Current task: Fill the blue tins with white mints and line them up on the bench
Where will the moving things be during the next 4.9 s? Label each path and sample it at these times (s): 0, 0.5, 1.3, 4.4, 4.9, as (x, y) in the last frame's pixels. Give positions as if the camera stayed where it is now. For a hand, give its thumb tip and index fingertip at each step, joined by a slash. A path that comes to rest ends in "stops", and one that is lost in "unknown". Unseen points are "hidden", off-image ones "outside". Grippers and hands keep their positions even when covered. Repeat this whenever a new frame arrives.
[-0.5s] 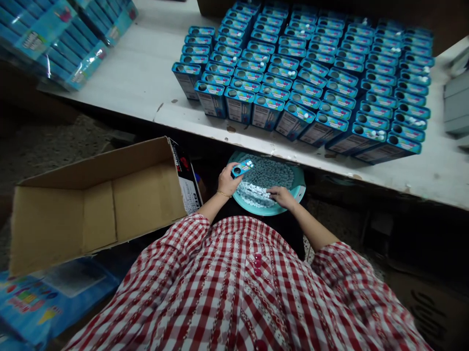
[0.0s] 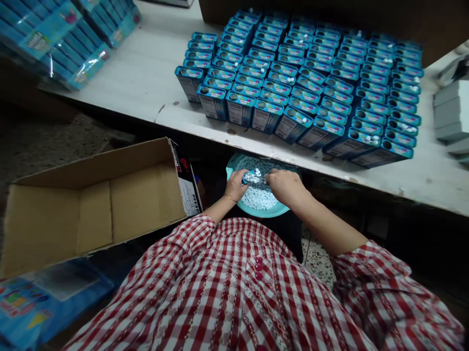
blue mint tin: (251, 177) (247, 177) (177, 122) (172, 93) (172, 93)
slim metal scoop: (263, 178) (283, 184) (279, 192) (261, 190) (261, 190)
left hand: (246, 183)/(249, 173) (238, 183)/(247, 172) (181, 127)/(169, 113) (257, 193)/(251, 180) (171, 193)/(168, 189)
right hand: (272, 181)/(268, 184) (298, 189)/(289, 185) (290, 196)/(283, 193) unknown

